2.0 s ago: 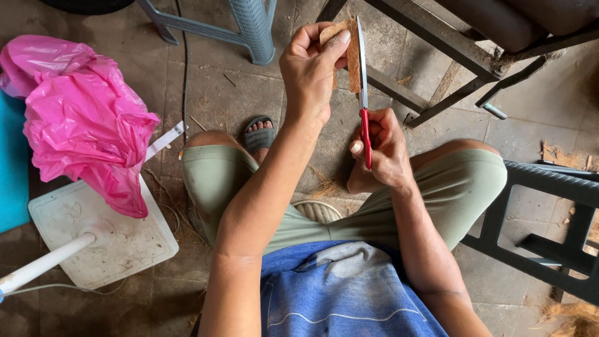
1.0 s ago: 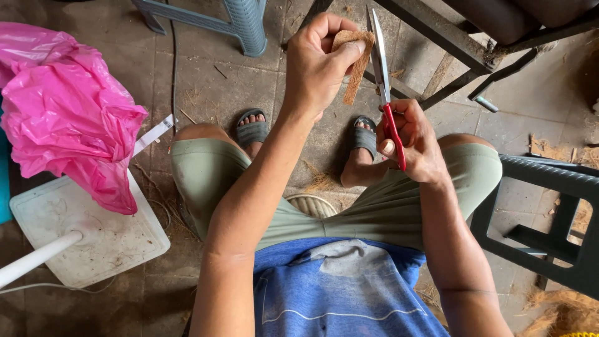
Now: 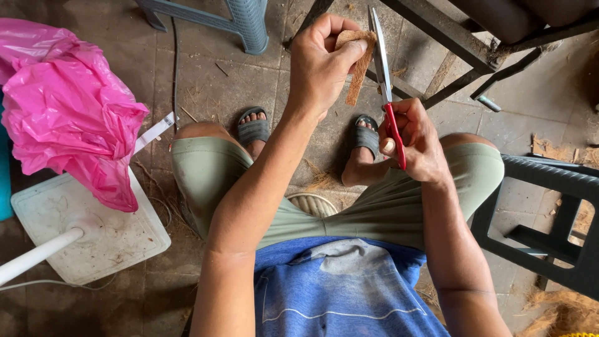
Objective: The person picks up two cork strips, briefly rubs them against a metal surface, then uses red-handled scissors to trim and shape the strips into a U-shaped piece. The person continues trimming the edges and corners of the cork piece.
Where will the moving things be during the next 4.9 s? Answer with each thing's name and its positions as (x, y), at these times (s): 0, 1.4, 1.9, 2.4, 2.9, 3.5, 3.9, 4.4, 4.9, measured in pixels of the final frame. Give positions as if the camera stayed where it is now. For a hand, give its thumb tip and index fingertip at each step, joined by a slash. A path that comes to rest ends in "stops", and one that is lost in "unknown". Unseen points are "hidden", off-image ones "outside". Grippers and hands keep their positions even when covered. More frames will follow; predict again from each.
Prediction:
red-handled scissors: (387, 98) (410, 106) (414, 110) (412, 111) (438, 72) (419, 36) (426, 32) (449, 24) (384, 120)
U-shaped cork piece: (357, 58) (352, 66) (359, 73) (355, 74) (372, 77) (381, 76) (389, 73) (398, 53) (373, 20)
left hand: (363, 44)/(361, 35) (366, 60)/(369, 45) (369, 69)/(368, 43) (366, 73)/(367, 44) (375, 52)/(385, 47) (376, 60)/(382, 49) (376, 69)/(380, 50) (380, 62)/(378, 53) (356, 36)/(351, 10)
right hand: (383, 146)/(385, 114) (417, 154)/(411, 124) (424, 156)/(420, 128) (421, 159)/(421, 130) (409, 119)/(428, 88) (397, 88)/(415, 52) (404, 84)/(422, 49) (411, 67)/(437, 41) (376, 166)/(379, 131)

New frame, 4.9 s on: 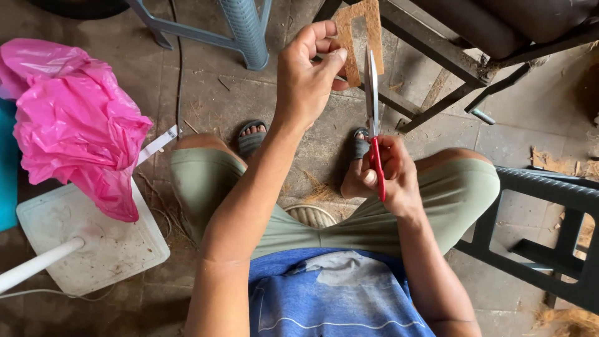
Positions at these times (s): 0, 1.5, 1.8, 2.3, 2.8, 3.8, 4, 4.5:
U-shaped cork piece: (359, 37) (368, 41) (366, 42) (368, 44) (372, 44) (375, 51) (374, 54) (374, 61)
left hand: (343, 52)/(339, 29) (358, 69)/(342, 27) (354, 60)/(345, 29) (356, 63)/(344, 36) (360, 65)/(347, 39) (359, 71)/(348, 52) (361, 72)/(350, 53) (361, 61)/(361, 66)
right hand: (365, 175)/(370, 142) (360, 177)/(371, 152) stops

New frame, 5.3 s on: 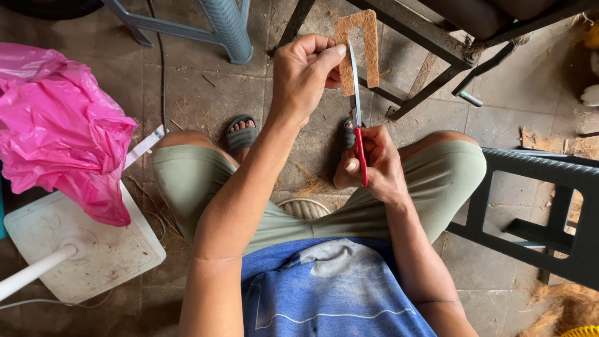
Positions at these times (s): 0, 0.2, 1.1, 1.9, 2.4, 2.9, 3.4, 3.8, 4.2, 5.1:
U-shaped cork piece: (358, 47) (358, 50) (359, 54) (361, 57) (362, 59) (362, 59) (363, 60) (366, 60) (366, 60) (361, 64)
left hand: (343, 48)/(344, 53) (343, 49)/(344, 55) (346, 53)/(345, 63) (347, 56)/(347, 62) (349, 57)/(347, 69) (348, 57)/(348, 66) (350, 58)/(349, 67) (351, 59)/(350, 67) (352, 59)/(351, 69) (345, 48)/(347, 57)

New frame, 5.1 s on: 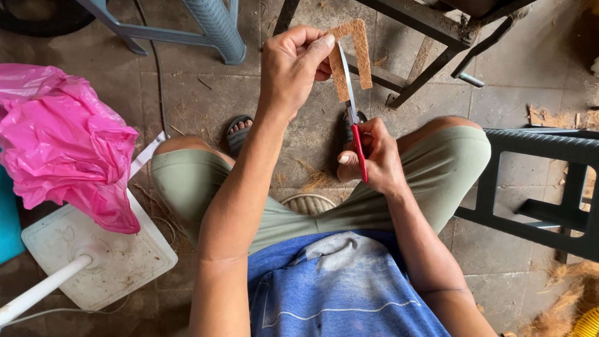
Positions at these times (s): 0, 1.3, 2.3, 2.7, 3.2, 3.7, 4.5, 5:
red-handled scissors: (353, 118) (356, 120) (359, 119) (360, 118) (358, 115) (353, 115) (353, 107) (438, 101)
U-shaped cork piece: (349, 54) (354, 58) (366, 48) (371, 45) (374, 37) (374, 34) (369, 22) (344, 26)
left hand: (331, 39)/(334, 48) (326, 49)/(328, 41) (338, 46)/(337, 38) (341, 47)/(339, 37) (342, 45)/(337, 36) (344, 49)/(340, 42) (339, 45)/(336, 38) (313, 30)/(313, 21)
right hand: (339, 159)/(358, 138) (348, 162)/(360, 136) (350, 159)/(363, 138) (351, 159)/(366, 139) (344, 156)/(361, 134) (337, 156)/(356, 136) (337, 145)/(353, 127) (424, 150)/(433, 117)

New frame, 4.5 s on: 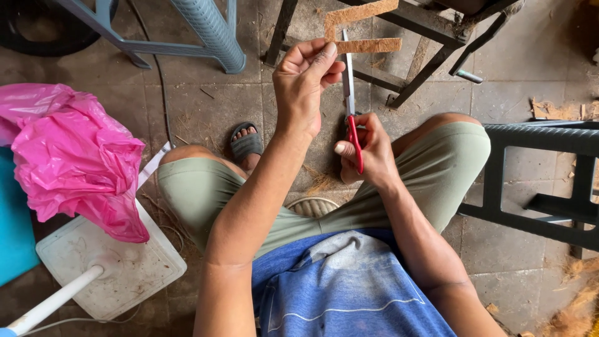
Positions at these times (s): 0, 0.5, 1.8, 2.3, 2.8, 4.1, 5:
red-handled scissors: (350, 110) (432, 99) (370, 123) (368, 122) (405, 86) outside outside
U-shaped cork piece: (360, 27) (336, 31) (331, 59) (330, 63) (321, 31) (346, 2) (318, 15)
left hand: (332, 50)/(329, 43) (306, 38)/(305, 29) (314, 38)/(311, 43) (317, 39)/(314, 46) (295, 24)/(293, 21) (338, 53)/(326, 26) (307, 48)/(312, 16)
right hand: (336, 147)/(352, 129) (420, 148)/(429, 115) (372, 166)/(374, 139) (371, 164)/(375, 140) (384, 132)/(400, 105) (360, 6)/outside (371, 29)/outside

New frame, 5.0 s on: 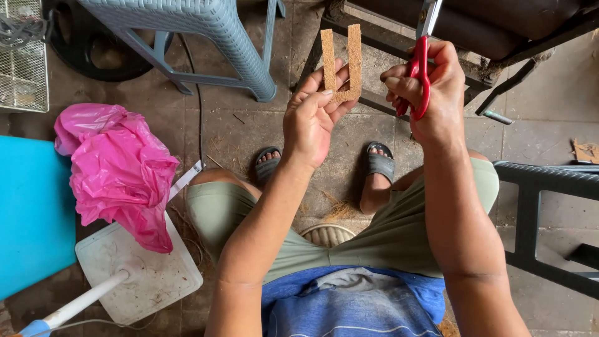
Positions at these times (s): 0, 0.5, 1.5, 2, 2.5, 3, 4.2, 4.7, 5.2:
red-handled scissors: (423, 36) (396, 48) (430, 42) (366, 96) (326, 134) (318, 134) (320, 133) stops
U-shaped cork piece: (342, 66) (345, 66) (363, 50) (293, 49) (289, 55) (286, 59) (287, 59) (285, 55) (280, 57)
left hand: (329, 93)/(336, 66) (332, 94)/(340, 67) (357, 93)/(352, 72) (303, 78)/(300, 79) (289, 79)/(276, 53) (284, 79)/(267, 56) (286, 80)/(269, 64) (287, 82)/(271, 67) (274, 78)/(278, 83)
right hand: (388, 81)/(416, 54) (365, 91)/(390, 67) (391, 72)/(413, 62) (350, 143)/(362, 105) (322, 174)/(332, 150) (313, 176)/(323, 148) (315, 175)/(328, 149) (315, 173)/(330, 148) (319, 173)/(336, 148)

